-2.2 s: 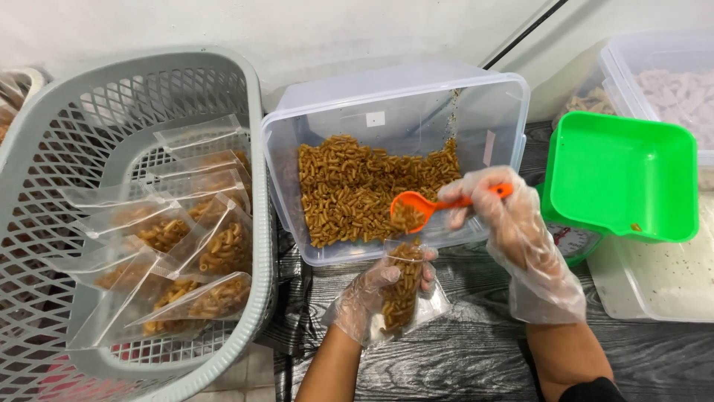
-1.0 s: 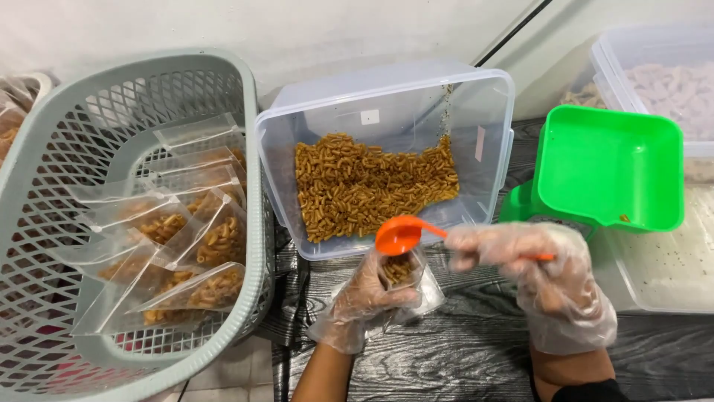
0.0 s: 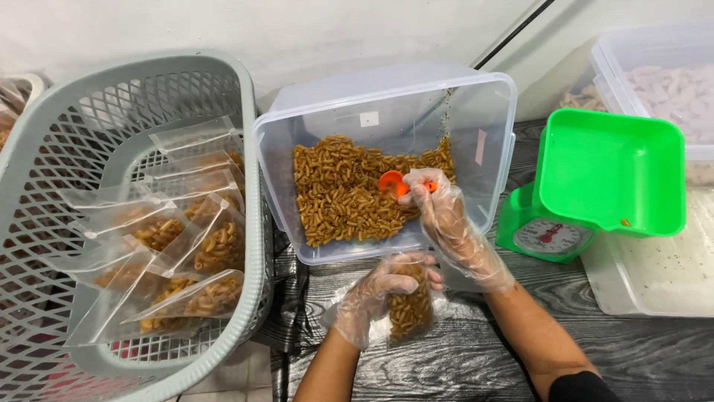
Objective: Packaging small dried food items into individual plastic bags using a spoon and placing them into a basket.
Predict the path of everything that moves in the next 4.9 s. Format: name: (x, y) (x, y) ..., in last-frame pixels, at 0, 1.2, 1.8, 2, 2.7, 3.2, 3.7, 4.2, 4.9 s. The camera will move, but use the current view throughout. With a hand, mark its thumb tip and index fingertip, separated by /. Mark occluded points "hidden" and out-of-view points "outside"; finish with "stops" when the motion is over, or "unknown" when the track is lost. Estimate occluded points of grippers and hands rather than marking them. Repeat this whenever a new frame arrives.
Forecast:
orange plastic spoon: (402, 184) (417, 191) (413, 218) (438, 185) (397, 194) (416, 199) (416, 196) (418, 191) (432, 205)
clear zip bag of macaroni snacks: (408, 299) (405, 296) (403, 296) (403, 296) (404, 294) (404, 294) (403, 293) (403, 293) (461, 287)
left hand: (416, 286)/(434, 258) (404, 287)/(429, 256) (397, 298)/(425, 277) (401, 291)/(425, 260) (405, 286)/(429, 256) (401, 292)/(428, 256) (407, 285)/(427, 255) (417, 313)/(436, 260) (498, 324)/(455, 244)
right hand: (412, 183)/(410, 184) (468, 165)/(463, 169) (438, 224)/(426, 229) (443, 190)/(441, 189) (426, 176)/(424, 182) (462, 185)/(449, 186) (441, 201)/(432, 207) (421, 214)/(424, 205) (456, 325)/(465, 290)

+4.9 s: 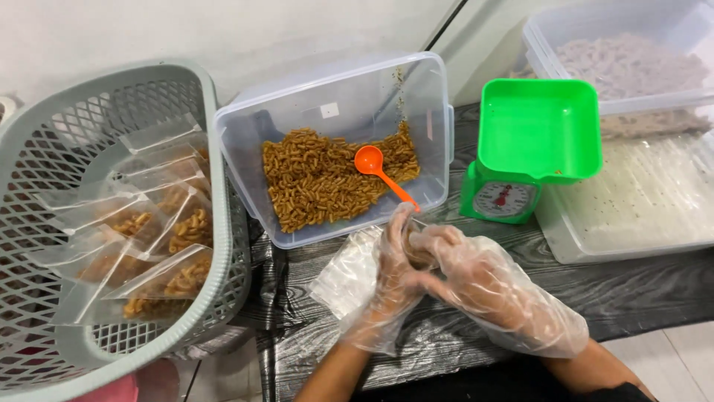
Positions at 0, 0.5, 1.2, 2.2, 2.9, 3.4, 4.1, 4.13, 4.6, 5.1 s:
clear zip bag of macaroni snacks: (417, 246) (444, 252) (444, 251) (444, 253) (433, 242) (430, 230) (440, 237) (441, 237) (544, 159) (431, 243)
left hand: (452, 273)/(410, 209) (448, 285)/(428, 232) (404, 276)/(398, 276) (399, 273)/(396, 281) (415, 275)/(402, 255) (410, 267)/(394, 238) (452, 250)/(435, 215) (453, 251)/(437, 214) (549, 193)/(532, 117) (444, 264)/(427, 224)
right hand: (415, 279)/(421, 248) (469, 239)/(473, 248) (487, 224)/(511, 254) (493, 226)/(509, 250) (451, 233)/(464, 231) (449, 244)/(447, 225) (462, 274)/(460, 257) (467, 276)/(459, 259) (544, 206)/(543, 188) (572, 238)/(521, 220)

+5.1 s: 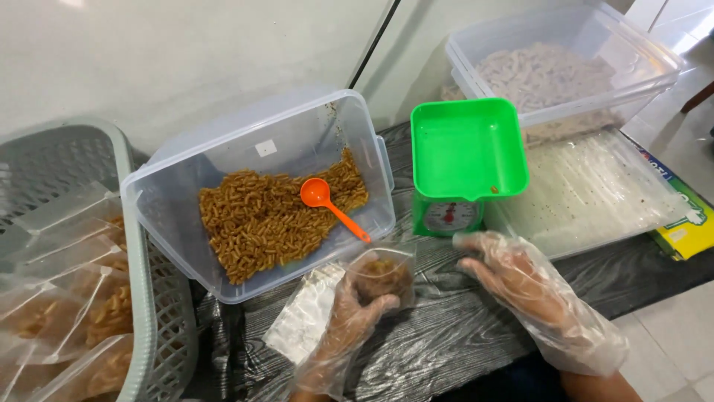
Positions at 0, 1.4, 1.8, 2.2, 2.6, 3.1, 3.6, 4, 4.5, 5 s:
clear zip bag of macaroni snacks: (382, 277) (381, 291) (380, 290) (382, 291) (381, 289) (381, 292) (391, 277) (476, 103) (457, 123) (454, 130)
left hand: (396, 299)/(376, 256) (394, 314)/(379, 274) (392, 313)/(377, 276) (391, 311)/(376, 273) (393, 314)/(378, 276) (391, 316)/(360, 269) (416, 307)/(384, 254) (499, 141)/(478, 81) (469, 140)/(446, 92) (457, 145)/(415, 76)
right hand: (515, 254)/(466, 241) (488, 261)/(468, 243) (517, 163)/(515, 141) (465, 144)/(442, 149) (566, 109)/(596, 83) (416, 298)/(401, 268) (417, 281)/(412, 272) (516, 103)/(507, 108) (484, 117)/(483, 120) (499, 118)/(504, 95)

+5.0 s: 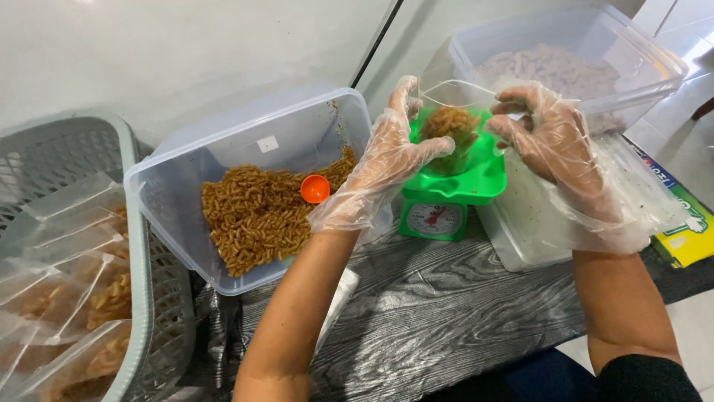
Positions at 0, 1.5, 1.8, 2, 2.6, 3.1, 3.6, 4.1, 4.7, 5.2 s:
clear zip bag of macaroni snacks: (450, 132) (449, 135) (449, 135) (449, 135) (459, 119) (326, 270) (332, 245) (328, 235) (327, 234) (315, 235)
left hand: (449, 147)/(412, 78) (372, 296)/(377, 281) (372, 299)/(376, 284) (365, 294)/(367, 281) (342, 288)/(308, 274) (340, 298)/(337, 260) (323, 251)/(331, 244) (314, 245)/(317, 248) (330, 243)/(331, 243) (346, 255)/(341, 249)
right hand: (492, 121)/(499, 98) (420, 306)/(384, 322) (398, 297)/(397, 292) (473, 164)/(483, 143) (491, 65)/(491, 71) (274, 223)/(288, 225) (300, 196)/(309, 190) (297, 204)/(305, 197) (294, 204)/(305, 198) (285, 198)/(296, 196)

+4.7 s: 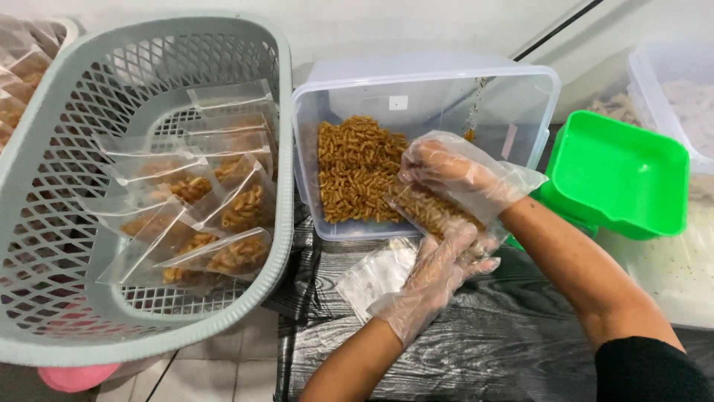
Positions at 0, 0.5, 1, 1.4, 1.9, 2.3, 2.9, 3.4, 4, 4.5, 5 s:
clear zip bag of macaroni snacks: (437, 214) (430, 211) (447, 210) (583, 186) (658, 148) (663, 154) (655, 152) (655, 152) (653, 155) (569, 246) (448, 297)
left hand: (472, 227)/(465, 227) (480, 245)/(464, 235) (469, 251)/(466, 202) (587, 240)/(585, 186) (646, 189)/(617, 113) (535, 231)/(511, 171) (459, 283)/(457, 259) (460, 288)/(461, 264) (456, 281)/(456, 263) (458, 286)/(455, 257) (440, 259)/(444, 247)
right hand: (410, 173)/(419, 171) (417, 165)/(425, 166) (496, 185)/(478, 182) (684, 151)/(679, 149) outside outside (708, 275)/outside (557, 305)/(553, 298) outside (621, 215)/(615, 213) (461, 254)/(463, 259)

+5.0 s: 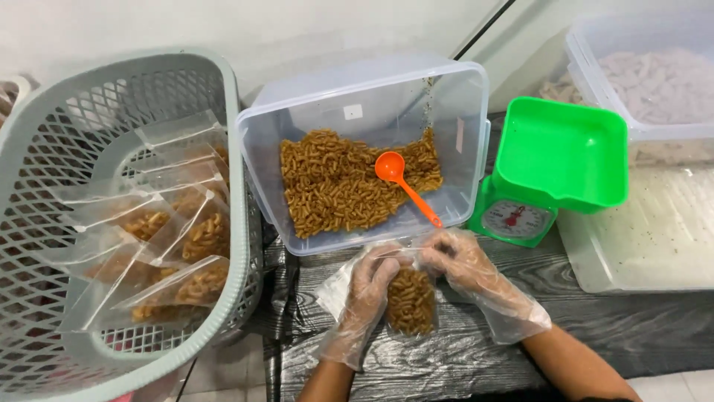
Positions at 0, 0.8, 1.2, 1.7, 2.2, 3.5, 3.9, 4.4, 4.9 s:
clear zip bag of macaroni snacks: (411, 294) (412, 291) (414, 296) (415, 300) (415, 310) (4, 140) (92, 177) (117, 167) (117, 167)
left hand: (394, 259)/(400, 246) (390, 262)/(408, 265) (395, 264)/(410, 266) (404, 271)/(407, 275) (435, 328)/(408, 269) (52, 154)/outside (95, 171)/(73, 143) (59, 252)/(19, 190) (106, 167)/(85, 135)
right hand: (417, 250)/(421, 255) (426, 256)/(430, 263) (424, 259)/(434, 269) (427, 280)/(433, 288) (417, 333)/(396, 289) outside (103, 146)/(105, 151) (173, 136)/(137, 125) (100, 130)/(110, 133)

